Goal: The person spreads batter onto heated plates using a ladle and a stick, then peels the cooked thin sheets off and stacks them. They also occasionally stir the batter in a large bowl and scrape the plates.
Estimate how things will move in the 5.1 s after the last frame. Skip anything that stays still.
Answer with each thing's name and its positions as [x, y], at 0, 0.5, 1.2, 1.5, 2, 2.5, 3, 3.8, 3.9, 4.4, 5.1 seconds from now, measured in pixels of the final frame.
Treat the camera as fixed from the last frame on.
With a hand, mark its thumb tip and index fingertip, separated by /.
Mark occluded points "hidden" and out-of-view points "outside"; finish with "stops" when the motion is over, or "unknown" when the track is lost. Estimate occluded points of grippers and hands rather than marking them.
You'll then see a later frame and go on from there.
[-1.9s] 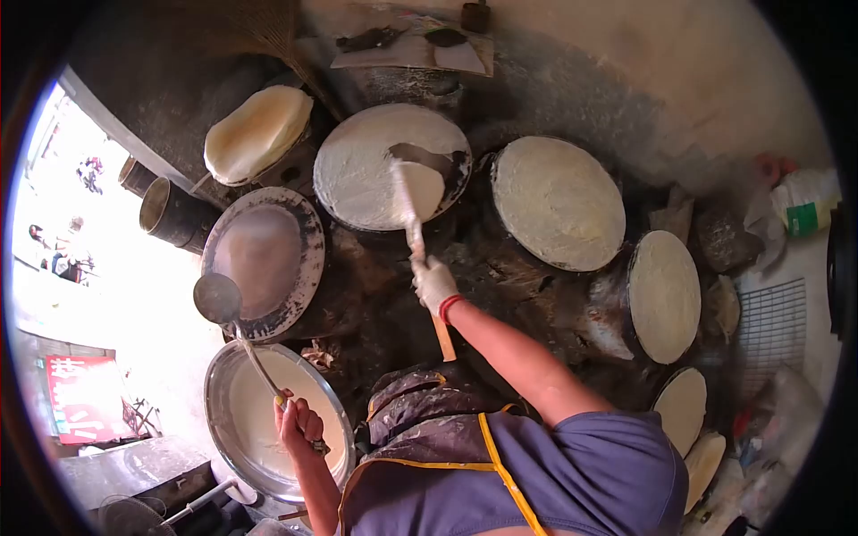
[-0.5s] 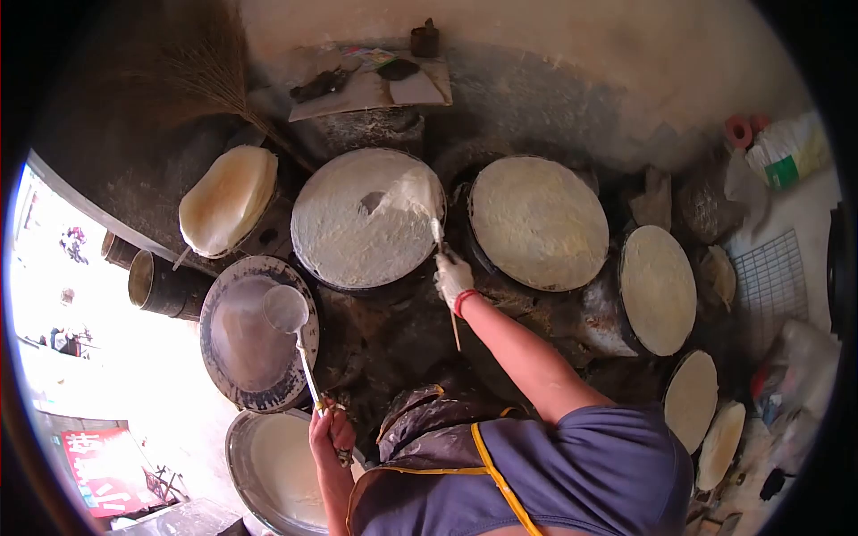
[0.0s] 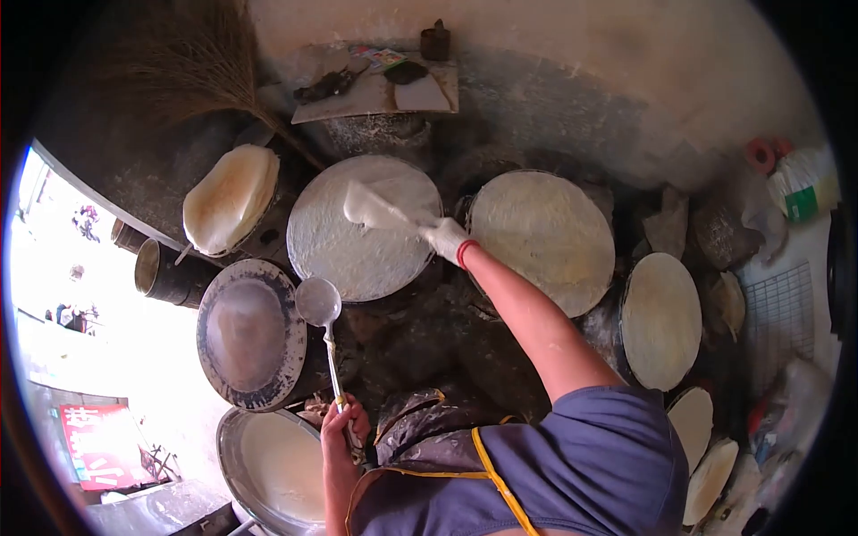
metal ladle: [328, 340] [327, 329] [303, 291] [298, 331] [241, 313] [207, 327] [199, 350] [175, 432] [180, 442] [221, 491] [257, 514]
long flat wooden spreading stick: [418, 226] [414, 236] [437, 253] [417, 303] [310, 320] [287, 324] [231, 325] [247, 304] [231, 340] [233, 330] [258, 337]
left hand: [345, 406]/[350, 395] [342, 373]/[341, 388] [318, 352]/[326, 354] [313, 382]/[320, 382] [263, 353]/[255, 349] [224, 377]/[218, 370] [216, 408]/[202, 387] [218, 459]/[208, 452] [220, 460]/[213, 454] [258, 494]/[256, 491] [296, 515]/[292, 511]
right hand: [418, 229]/[419, 226] [412, 240]/[413, 240] [437, 265]/[432, 264] [412, 306]/[405, 302] [318, 331]/[320, 318] [292, 337]/[294, 326] [242, 334]/[243, 327] [252, 310]/[254, 305] [240, 343]/[241, 339] [237, 322]/[241, 323] [257, 318]/[267, 322]

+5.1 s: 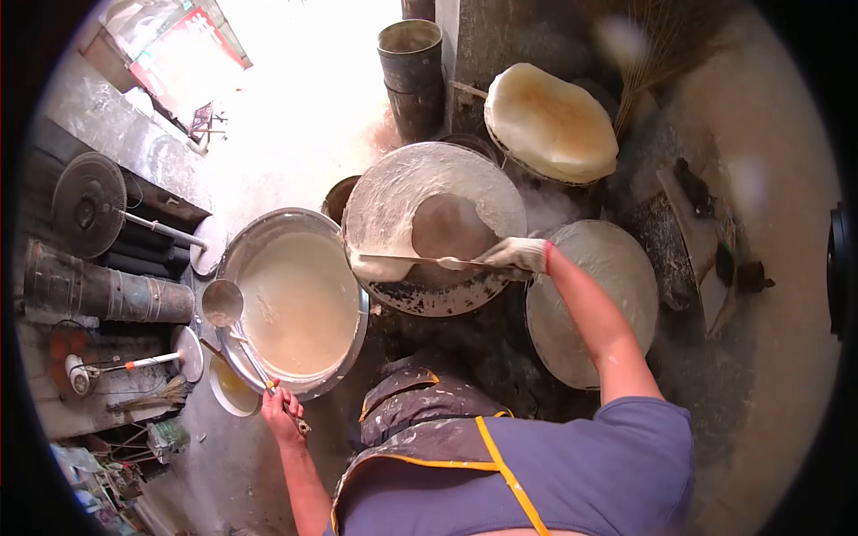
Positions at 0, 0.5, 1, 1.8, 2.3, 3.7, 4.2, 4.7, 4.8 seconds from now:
metal ladle: [241, 342] [252, 366] [222, 354] [225, 365] [284, 381] [292, 348] [321, 356] [349, 343] [358, 330]
long flat wooden spreading stick: [459, 264] [492, 238] [354, 342] [387, 353] [483, 345] [483, 327] [486, 268] [485, 263] [481, 302]
left hand: [275, 388]/[275, 378] [277, 406]/[279, 398] [233, 400]/[237, 391] [227, 410]/[232, 405] [285, 428]/[292, 425] [286, 400]/[292, 396] [315, 409]/[321, 403] [347, 396]/[346, 403] [360, 381]/[353, 390]
right hand: [484, 261]/[479, 265] [500, 246]/[495, 245] [353, 353]/[352, 349] [381, 356]/[379, 362] [479, 358]/[475, 363] [476, 320]/[485, 311] [484, 280]/[488, 266] [489, 277]/[486, 269] [491, 314]/[484, 308]

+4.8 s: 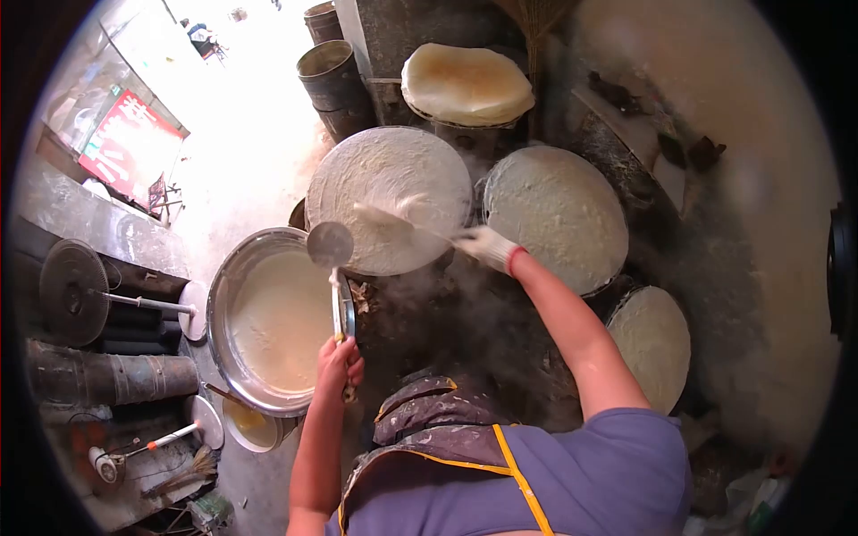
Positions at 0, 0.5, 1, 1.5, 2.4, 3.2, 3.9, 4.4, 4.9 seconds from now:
metal ladle: [335, 285] [315, 261] [259, 309] [351, 351] outside outside outside stops
long flat wooden spreading stick: [442, 237] [426, 291] [394, 231] [488, 375] outside outside outside outside outside
left hand: [349, 336]/[346, 348] [316, 318]/[314, 326] [272, 360]/[270, 361] [340, 414]/[336, 410] outside outside outside outside outside
right hand: [454, 243]/[448, 243] [425, 293]/[423, 282] [393, 239]/[401, 234] [481, 414]/[490, 397] outside outside outside outside outside

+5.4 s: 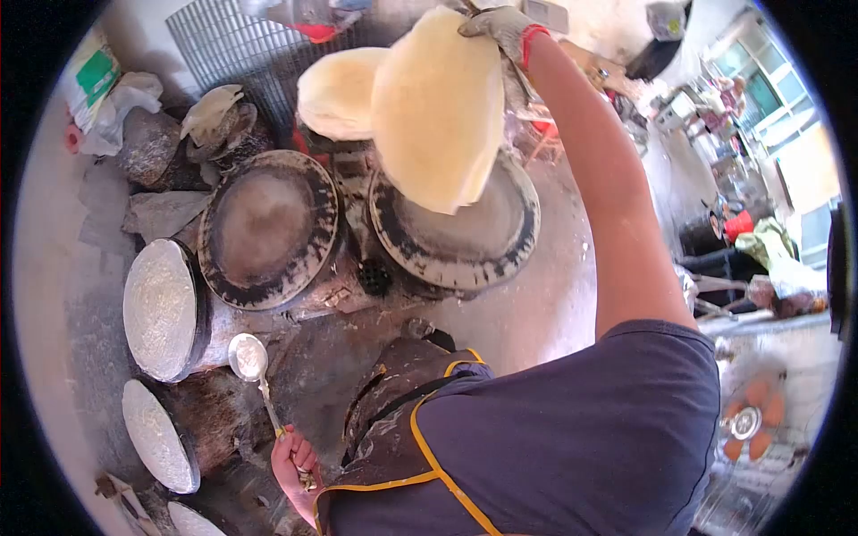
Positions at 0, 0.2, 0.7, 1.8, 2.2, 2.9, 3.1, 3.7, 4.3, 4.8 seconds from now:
metal ladle: [264, 391] [260, 366] [273, 386] outside outside outside outside [512, 200] [458, 153] [415, 156]
long flat wooden spreading stick: [501, 43] outside [344, 121] outside outside outside [389, 499] [531, 241] [514, 211] [507, 215]
thin round pancake sheet: [437, 110] [428, 34] [361, 82] hidden hidden [363, 91] stops
thin round pancake sheet: [437, 113] [428, 34] [361, 82] hidden hidden hidden hidden hidden hidden hidden
left hand: [287, 434]/[290, 426] [287, 409]/[290, 401] [309, 422]/[316, 432] outside outside outside outside [523, 287]/[518, 284] [430, 208]/[428, 200] [367, 225]/[373, 192]
right hand: [461, 25]/[463, 23] outside [359, 117]/[361, 117] outside outside outside [422, 480]/[402, 486] [545, 272]/[538, 256] [521, 231]/[515, 226] [506, 234]/[508, 227]

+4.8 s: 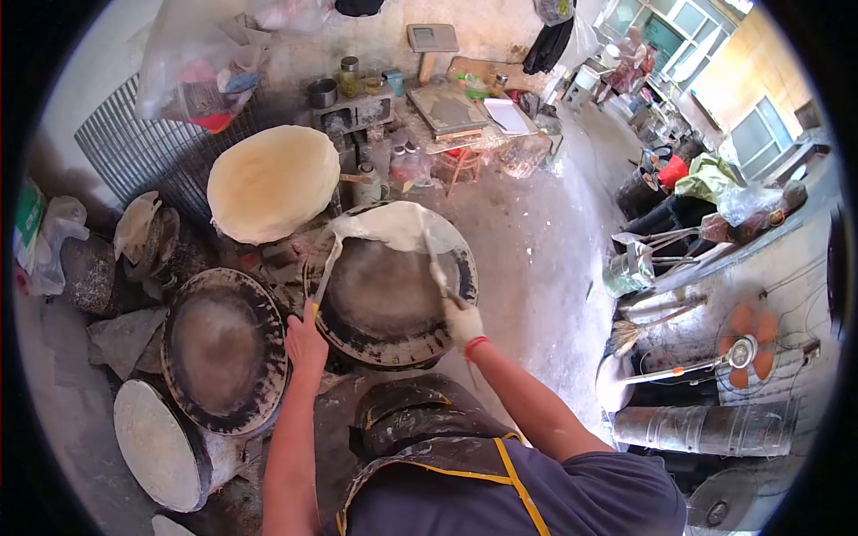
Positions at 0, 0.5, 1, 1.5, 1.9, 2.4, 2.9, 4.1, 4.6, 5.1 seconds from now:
metal ladle: [335, 252] [320, 300] [323, 344] [289, 354] [301, 426] [334, 452] [361, 454] [314, 524] [372, 497] [467, 433]
long flat wooden spreading stick: [441, 279] [403, 283] [439, 266] [403, 265] [414, 275] [438, 287] [465, 255] [432, 391] [464, 389] [496, 305]
left hand: [313, 334]/[307, 301] [298, 386]/[294, 353] [322, 430]/[310, 402] [356, 401]/[356, 398] [376, 442]/[374, 440] [399, 462]/[398, 459] [419, 469]/[417, 467] outside [411, 528]/[414, 524] [498, 471]/[500, 466]
right hand: [446, 299]/[445, 290] [419, 290]/[413, 289] [447, 287]/[438, 285] [425, 260]/[418, 257] [429, 262]/[427, 267] [455, 269]/[453, 278] [472, 266]/[464, 270] [422, 397]/[418, 393] [477, 397]/[470, 391] [504, 314]/[499, 309]

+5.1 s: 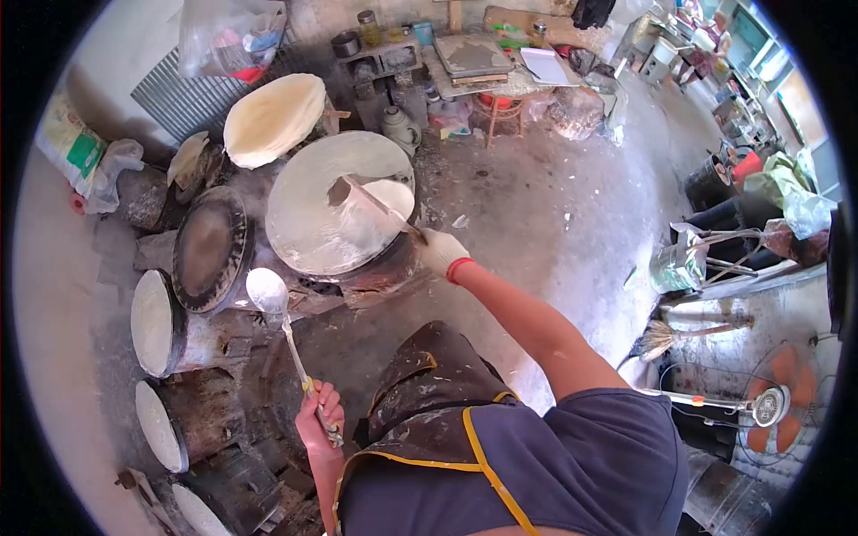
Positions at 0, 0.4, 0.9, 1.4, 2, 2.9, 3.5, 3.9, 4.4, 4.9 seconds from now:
metal ladle: [288, 332] [279, 328] [273, 327] [290, 304] [291, 269] [228, 276] [190, 230] [169, 230] [160, 242] [119, 252]
long flat wooden spreading stick: [413, 232] [421, 209] [408, 243] [390, 190] [403, 225] [395, 225] [226, 247] [219, 234] [195, 243] [205, 233]
left hand: [310, 390]/[316, 388] [301, 383]/[307, 381] [285, 378]/[289, 376] [303, 360]/[306, 357] [315, 306]/[313, 315] [234, 314]/[236, 319] [192, 270]/[189, 263] [170, 271]/[166, 264] [158, 289]/[155, 274] [128, 297]/[121, 288]
right hand: [415, 243]/[421, 239] [426, 216]/[428, 208] [403, 239]/[406, 234] [390, 195]/[393, 192] [415, 227]/[413, 234] [391, 236]/[391, 230] [228, 263]/[236, 251] [219, 249]/[226, 242] [199, 251]/[205, 245] [202, 237]/[208, 235]

